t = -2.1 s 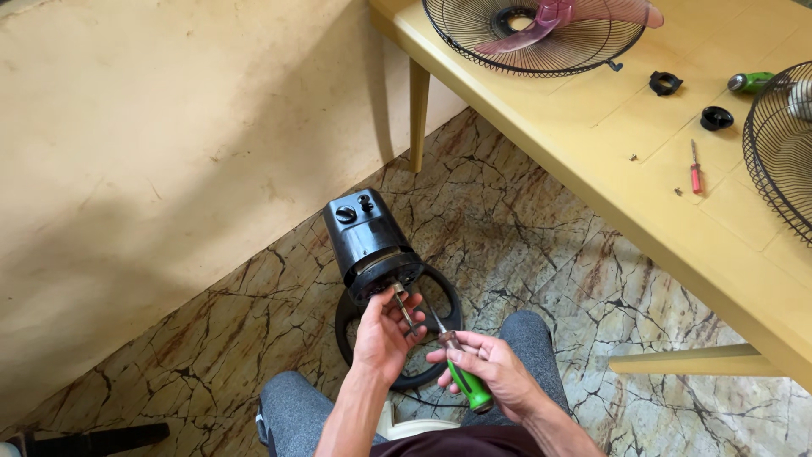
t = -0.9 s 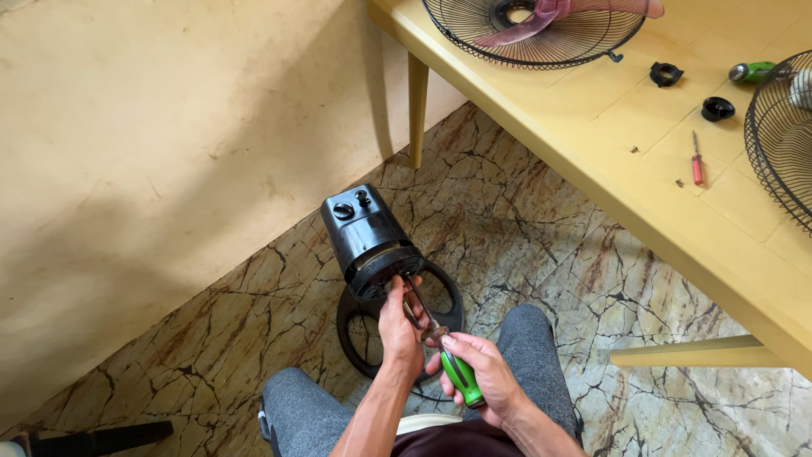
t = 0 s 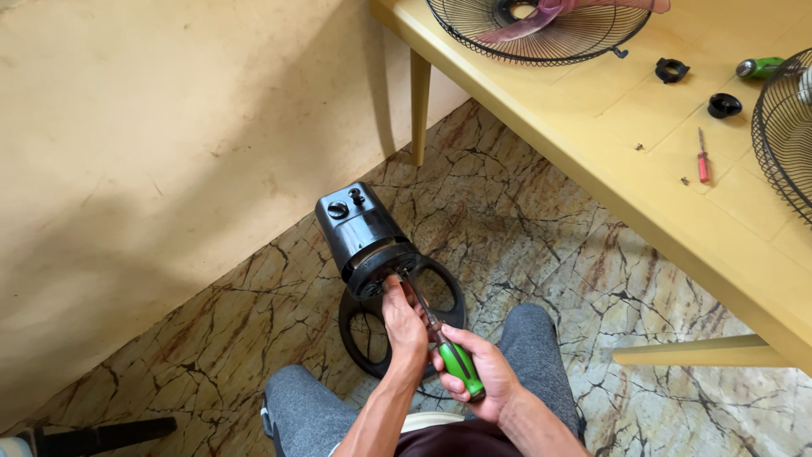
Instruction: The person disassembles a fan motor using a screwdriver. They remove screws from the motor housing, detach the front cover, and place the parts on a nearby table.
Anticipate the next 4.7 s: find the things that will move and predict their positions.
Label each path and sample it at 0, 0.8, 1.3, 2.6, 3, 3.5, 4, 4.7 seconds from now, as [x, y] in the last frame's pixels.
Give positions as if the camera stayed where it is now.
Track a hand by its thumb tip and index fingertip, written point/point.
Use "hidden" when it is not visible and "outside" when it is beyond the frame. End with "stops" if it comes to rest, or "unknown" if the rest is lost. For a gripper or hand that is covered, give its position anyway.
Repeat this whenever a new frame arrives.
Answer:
large green-handled screwdriver: [447, 348] [454, 339] [462, 318] [473, 305] [473, 300] [473, 297] [473, 302] [472, 313]
black fan motor head: [362, 232] [359, 232] [355, 240] [350, 245] [349, 245] [349, 244] stops
left hand: [387, 281]/[411, 293] [384, 279]/[414, 290] [425, 284]/[431, 289] [427, 275]/[433, 277] [428, 272]/[433, 276] [429, 274]/[429, 280] [429, 276]/[426, 282] [433, 277]/[433, 280]
right hand: [447, 322]/[438, 350] [458, 323]/[445, 336] [451, 329]/[456, 317] [500, 296]/[485, 304] [504, 291]/[495, 288] [512, 291]/[496, 288] [488, 316]/[497, 289] [501, 302]/[480, 310]

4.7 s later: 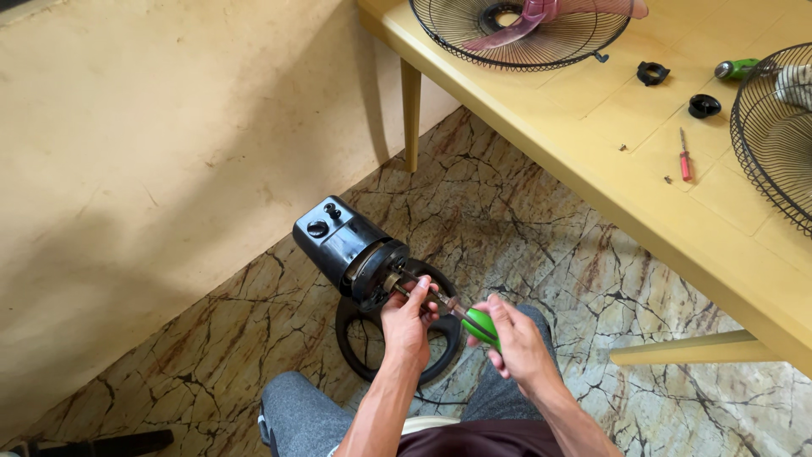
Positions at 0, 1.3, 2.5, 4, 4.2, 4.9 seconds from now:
large green-handled screwdriver: [464, 315] [466, 319] [454, 333] [441, 349] [434, 354] [422, 357]
black fan motor head: [346, 246] [353, 241] [350, 241] [351, 240] [357, 235] [357, 234]
left hand: [425, 280]/[425, 283] [420, 288]/[417, 290] [421, 288]/[424, 284] [414, 292]/[426, 288] [416, 296]/[426, 296] [418, 297]/[428, 300]
right hand: [492, 304]/[473, 312] [461, 333]/[472, 306] [456, 320]/[446, 326] [418, 271]/[414, 281] [406, 264]/[409, 282] [402, 269]/[407, 280]

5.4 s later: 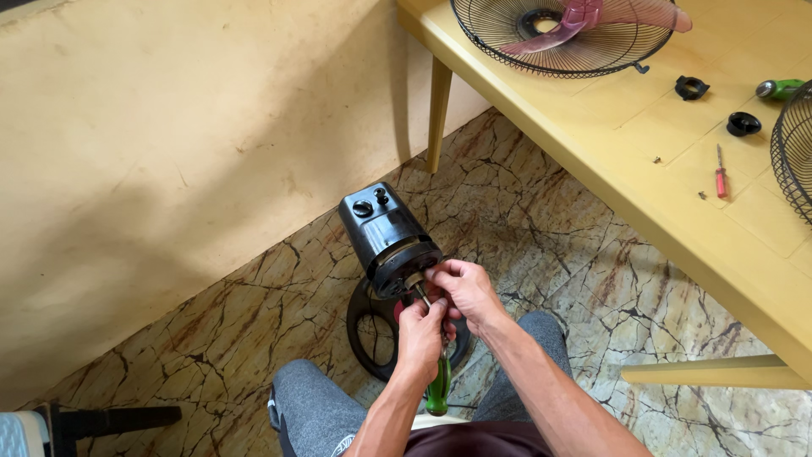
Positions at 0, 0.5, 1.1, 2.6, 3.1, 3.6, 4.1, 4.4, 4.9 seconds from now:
large green-handled screwdriver: [443, 361] [442, 360] [443, 361] [442, 361] [443, 362] [444, 362] [459, 367] [480, 365] [534, 338]
black fan motor head: [386, 231] [386, 231] [385, 231] [385, 231] [386, 232] [386, 232] [386, 237] [377, 249] [377, 249]
small metal screw: hidden [430, 269] hidden [428, 270] [444, 271] [460, 271] [475, 272] [528, 277] hidden
left hand: [441, 299]/[452, 303] [442, 299]/[453, 303] [443, 298]/[455, 301] [442, 299]/[453, 299] [442, 299]/[454, 300] [442, 300]/[452, 306] [451, 307]/[465, 309] [473, 307]/[485, 308] [548, 282]/[556, 276]
right hand: [430, 270]/[432, 280] [433, 266]/[432, 281] [430, 271]/[430, 277] [432, 270]/[431, 280] [434, 269]/[432, 279] [433, 272]/[432, 277] [483, 271]/[479, 275] [531, 277]/[527, 279] [629, 269]/[630, 264]

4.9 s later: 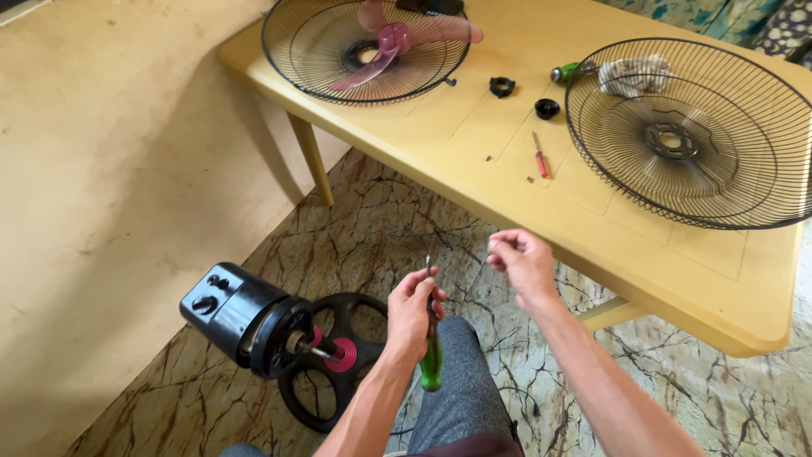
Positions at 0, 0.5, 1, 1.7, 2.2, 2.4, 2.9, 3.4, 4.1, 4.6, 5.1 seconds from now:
large green-handled screwdriver: [431, 334] [449, 305] [441, 317] [428, 332] [392, 371] [353, 378] [286, 413] [289, 411] hidden hidden [338, 420]
round black motor front cover: [282, 338] [282, 338] [282, 338] [282, 338] [282, 338] [282, 338] [270, 315] [276, 322] [320, 336] [337, 349] [357, 356]
left hand: [430, 279]/[437, 271] [455, 254]/[456, 241] [443, 266]/[447, 257] [423, 280]/[430, 276] [379, 316]/[390, 308] [333, 331]/[345, 322] [273, 350]/[263, 343] [281, 349]/[278, 338] [331, 367]/[332, 355] [364, 382]/[354, 360] [340, 373]/[332, 358]
right hand: [492, 245]/[492, 241] [528, 197]/[530, 195] [542, 187]/[547, 180] [543, 194]/[555, 180] [416, 284]/[417, 274] [357, 303]/[356, 290] [313, 293]/[313, 268] [322, 296]/[324, 276] [364, 308]/[355, 295] [392, 323]/[367, 298] [396, 326]/[374, 304]

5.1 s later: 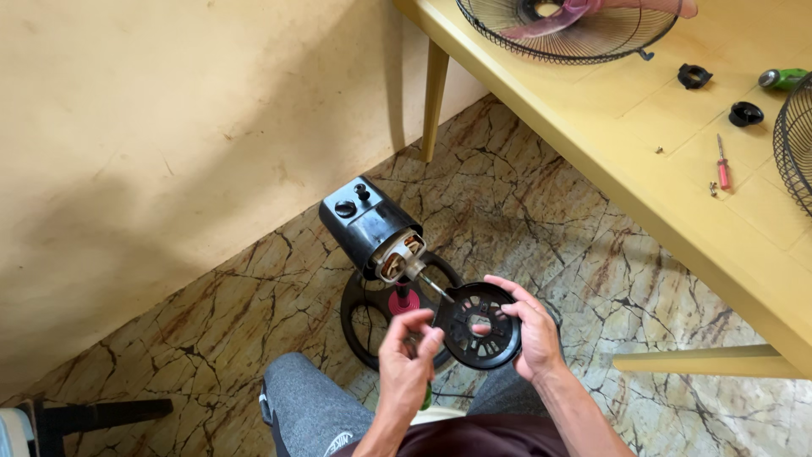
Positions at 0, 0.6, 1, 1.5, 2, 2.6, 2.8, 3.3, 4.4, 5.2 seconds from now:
large green-handled screwdriver: [426, 378] [419, 386] [409, 377] [395, 377] [365, 371] stops
round black motor front cover: [480, 326] [472, 346] [458, 347] [442, 340] [395, 324] stops
left hand: [439, 335]/[430, 317] [429, 329]/[437, 325] [416, 324]/[422, 322] [405, 324]/[411, 323] [355, 319]/[358, 316] [347, 320]/[352, 317] [347, 320]/[352, 317] [351, 321]/[356, 318] stops
right hand: [506, 308]/[486, 279] [496, 315]/[472, 298] [479, 305]/[470, 284] [447, 291]/[444, 287] [430, 272]/[423, 272] [415, 279]/[422, 234] [419, 279]/[424, 235] [420, 282]/[426, 238] [417, 285]/[413, 238] [417, 278]/[422, 233]

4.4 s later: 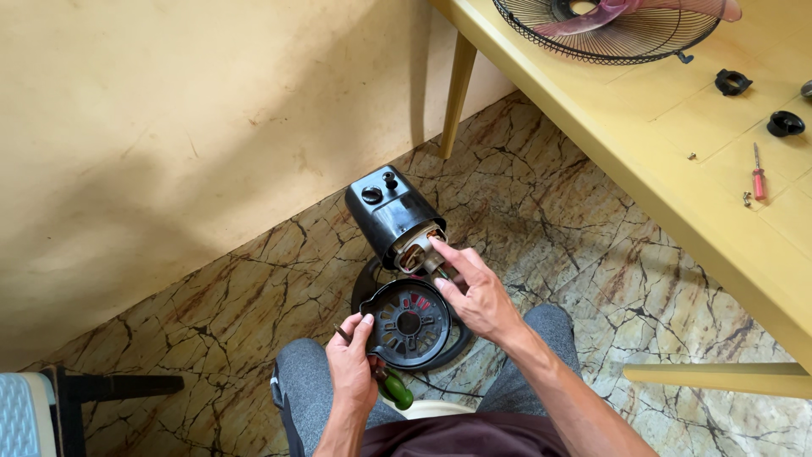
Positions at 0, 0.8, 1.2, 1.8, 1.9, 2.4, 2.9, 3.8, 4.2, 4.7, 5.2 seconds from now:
large green-handled screwdriver: [378, 369] [378, 371] [379, 370] [379, 371] [379, 370] [380, 371] [379, 370] [379, 371] [380, 370] [412, 384] [480, 380]
round black motor front cover: [407, 322] [407, 324] [408, 323] [408, 323] [408, 323] [408, 323] [406, 323] [406, 323] [408, 322] [449, 343] [552, 330]
left hand: [367, 318]/[372, 317] [367, 319]/[373, 317] [367, 318]/[373, 315] [367, 318]/[374, 317] [366, 318]/[373, 317] [367, 318]/[373, 317] [366, 319]/[372, 317] [366, 319]/[372, 317] [367, 318]/[374, 317] [409, 331]/[414, 329] [491, 330]/[495, 335]
right hand: [436, 284]/[434, 237] [437, 277]/[444, 232] [437, 279]/[445, 233] [432, 277]/[441, 230] [437, 275]/[453, 231] [438, 275]/[455, 231] [434, 283]/[439, 236] [437, 284]/[447, 236] [436, 282]/[443, 232] [470, 316]/[469, 297] [584, 314]/[576, 302]

